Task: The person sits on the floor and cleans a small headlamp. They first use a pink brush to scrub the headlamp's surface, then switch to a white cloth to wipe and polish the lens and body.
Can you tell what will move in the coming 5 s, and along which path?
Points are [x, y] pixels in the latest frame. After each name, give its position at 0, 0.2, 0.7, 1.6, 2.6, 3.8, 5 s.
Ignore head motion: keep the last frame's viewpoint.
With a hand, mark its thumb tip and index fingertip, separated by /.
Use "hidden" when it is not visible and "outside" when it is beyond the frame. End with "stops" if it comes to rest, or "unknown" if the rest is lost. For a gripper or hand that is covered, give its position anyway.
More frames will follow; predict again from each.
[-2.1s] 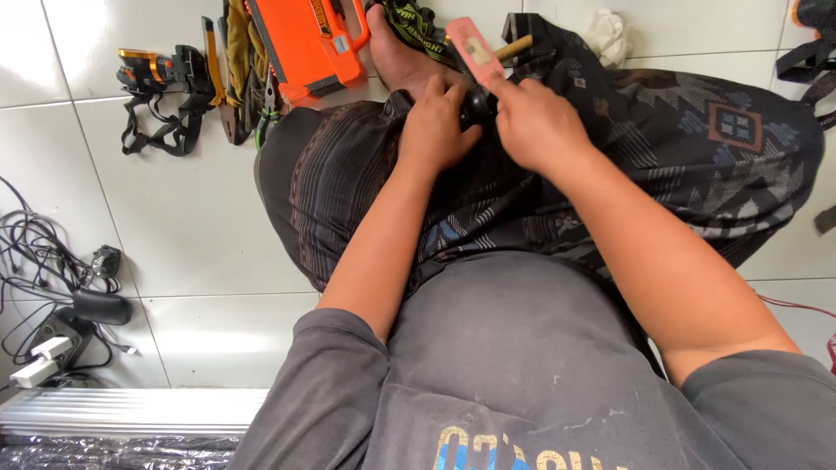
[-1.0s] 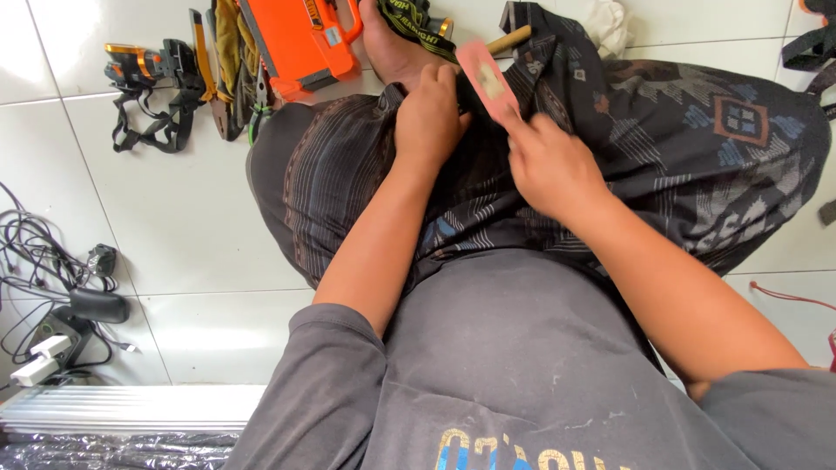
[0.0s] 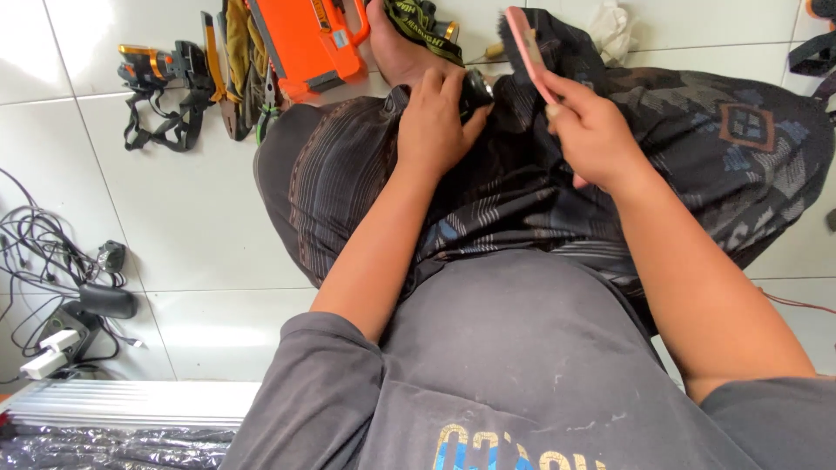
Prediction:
pink scrub brush: [530, 59] [547, 83] [509, 107] [494, 101] [490, 38] [472, 57] [559, 78]
small black headlamp: [469, 93] [467, 93] [464, 93] [455, 91] [467, 90] [455, 85] [460, 71]
left hand: [486, 106]/[462, 75] [483, 112]/[462, 74] [467, 115]/[460, 81] [459, 106]/[457, 77] [480, 110]/[463, 77] [472, 99]/[457, 72] [474, 89]/[456, 61]
right hand: [555, 107]/[541, 69] [573, 137]/[560, 97] [532, 164]/[518, 129] [523, 166]/[506, 127] [514, 82]/[497, 48] [503, 121]/[484, 79] [574, 137]/[573, 101]

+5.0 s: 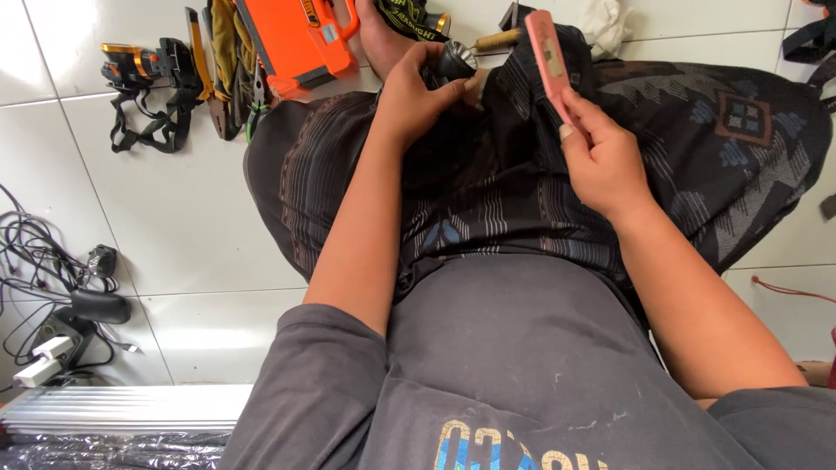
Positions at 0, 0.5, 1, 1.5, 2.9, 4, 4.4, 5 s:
pink scrub brush: [551, 69] [528, 70] [532, 71] [499, 101] [484, 88] [562, 58] [539, 69] [529, 72]
small black headlamp: [451, 64] [448, 72] [453, 78] [453, 79] [447, 78] [454, 73] [460, 82] [460, 84]
left hand: [466, 82]/[447, 54] [463, 89]/[446, 48] [461, 97]/[445, 57] [457, 102]/[446, 67] [450, 98]/[442, 68] [460, 95]/[449, 57] [484, 102]/[455, 38] [474, 104]/[468, 40]
right hand: [568, 129]/[566, 93] [550, 127]/[545, 92] [551, 129]/[546, 94] [524, 156]/[512, 125] [511, 153]/[496, 111] [578, 126]/[577, 85] [559, 132]/[555, 95] [550, 132]/[548, 96]

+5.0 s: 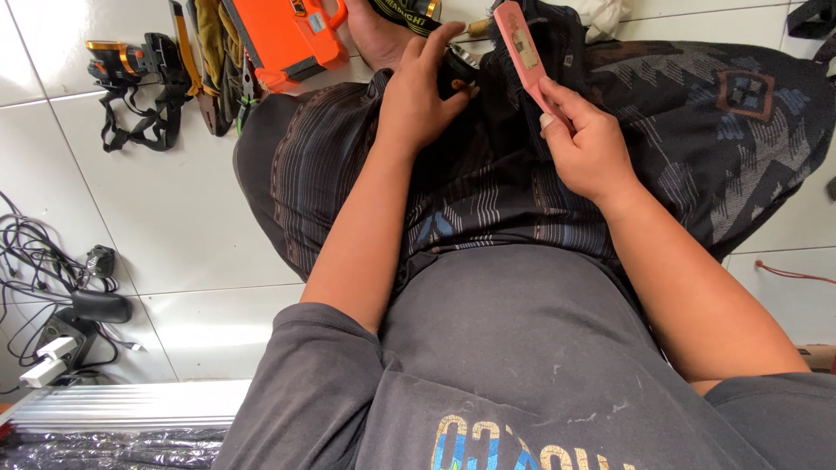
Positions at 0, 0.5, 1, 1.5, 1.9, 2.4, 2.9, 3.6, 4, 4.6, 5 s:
pink scrub brush: [524, 57] [522, 61] [522, 59] [523, 55] [522, 61] [458, 55] [449, 58] [461, 35] [537, 48] [498, 91] [441, 46]
small black headlamp: [453, 72] [452, 74] [446, 63] [456, 60] [451, 73] [444, 80] [440, 78] [451, 70] [453, 72] [445, 64] [436, 70]
left hand: [468, 93]/[460, 26] [474, 88]/[449, 54] [469, 77]/[439, 40] [468, 82]/[451, 37] [474, 91]/[447, 59] [471, 94]/[455, 54] [464, 92]/[447, 52] [475, 93]/[445, 56] [464, 94]/[452, 49] [451, 89]/[434, 45] [455, 80]/[437, 61]
right hand: [547, 120]/[544, 82] [544, 120]/[541, 85] [544, 119]/[542, 84] [546, 117]/[545, 82] [547, 127]/[547, 89] [496, 113]/[476, 78] [488, 117]/[469, 79] [491, 76]/[477, 41] [559, 111]/[555, 71] [532, 148]/[522, 115] [479, 108]/[461, 66]

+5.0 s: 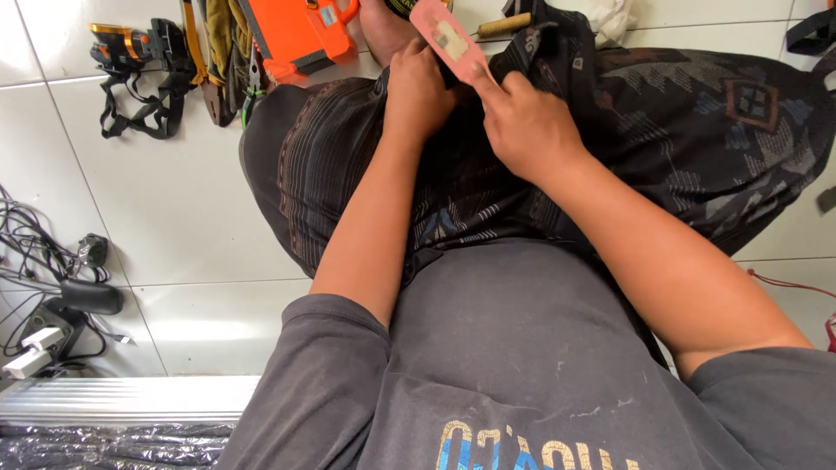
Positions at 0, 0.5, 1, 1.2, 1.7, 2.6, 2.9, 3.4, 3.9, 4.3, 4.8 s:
pink scrub brush: [455, 47] [457, 52] [513, 99] [538, 74] [455, 45] [437, 40] [500, 89] [544, 64] [458, 53] [476, 71] [517, 84]
small black headlamp: [447, 70] [445, 70] [450, 55] [448, 56] [433, 62] [434, 64] [443, 59] [450, 58] [443, 76] [443, 77] [446, 50]
right hand: [490, 110]/[474, 68] [493, 113]/[476, 77] [545, 156]/[532, 125] [557, 135]/[558, 99] [495, 103]/[478, 69] [483, 97]/[464, 59] [534, 145]/[524, 115] [567, 125]/[565, 91] [497, 108]/[482, 74] [514, 124]/[498, 97] [547, 137]/[539, 110]

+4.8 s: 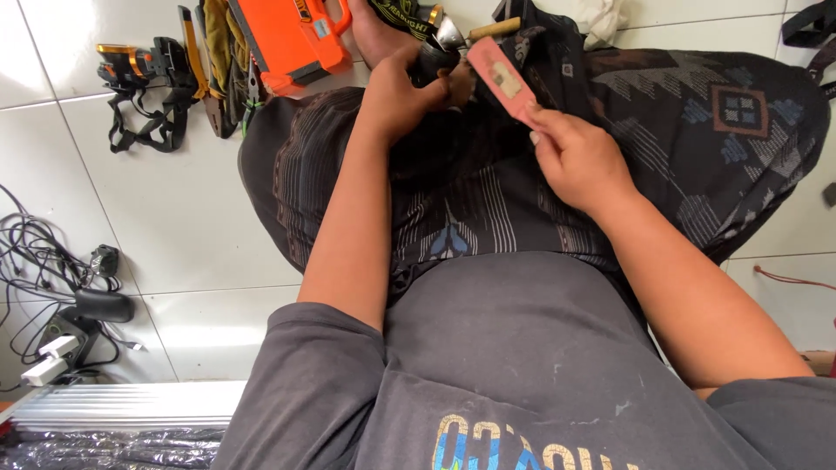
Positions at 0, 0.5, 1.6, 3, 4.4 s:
pink scrub brush: [508, 86] [516, 61] [494, 79] [475, 75] [483, 9]
small black headlamp: [436, 55] [441, 63] [451, 71] [448, 81] [452, 73]
left hand: [447, 78]/[436, 72] [447, 88]/[430, 48] [456, 94]/[451, 38] [451, 96]/[448, 70] [456, 97]/[447, 48]
right hand: [539, 138]/[531, 111] [541, 119]/[537, 85] [525, 127]/[516, 98] [502, 136]/[492, 105] [491, 24]/[485, 1]

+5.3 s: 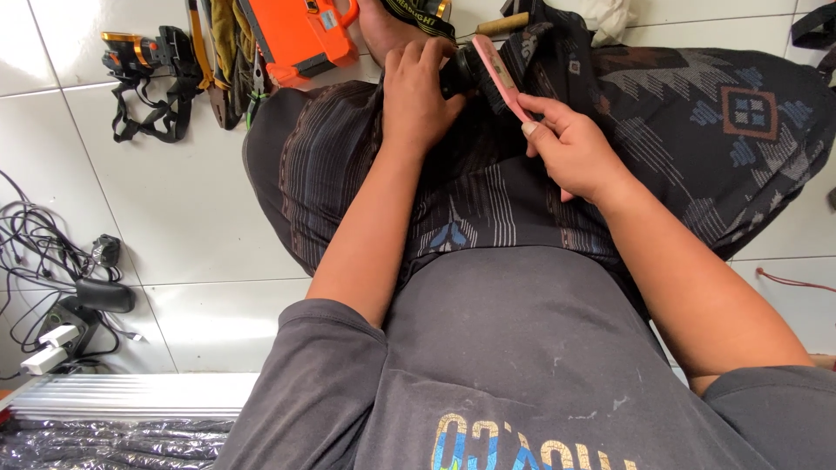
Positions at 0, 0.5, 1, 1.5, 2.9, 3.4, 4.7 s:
pink scrub brush: [500, 81] [512, 71] [469, 52] [461, 53] [476, 58] [473, 82] [506, 83]
left hand: [456, 97]/[449, 53] [460, 101]/[448, 55] [459, 96]/[446, 69] [457, 77]/[444, 67] [459, 90]/[453, 62] [449, 79]/[452, 66] [456, 94]/[441, 46]
right hand: [529, 127]/[518, 97] [536, 123]/[528, 88] [494, 113]/[484, 76] [484, 115]/[475, 72] [500, 119]/[487, 81] [500, 146]/[488, 101] [534, 147]/[527, 105]

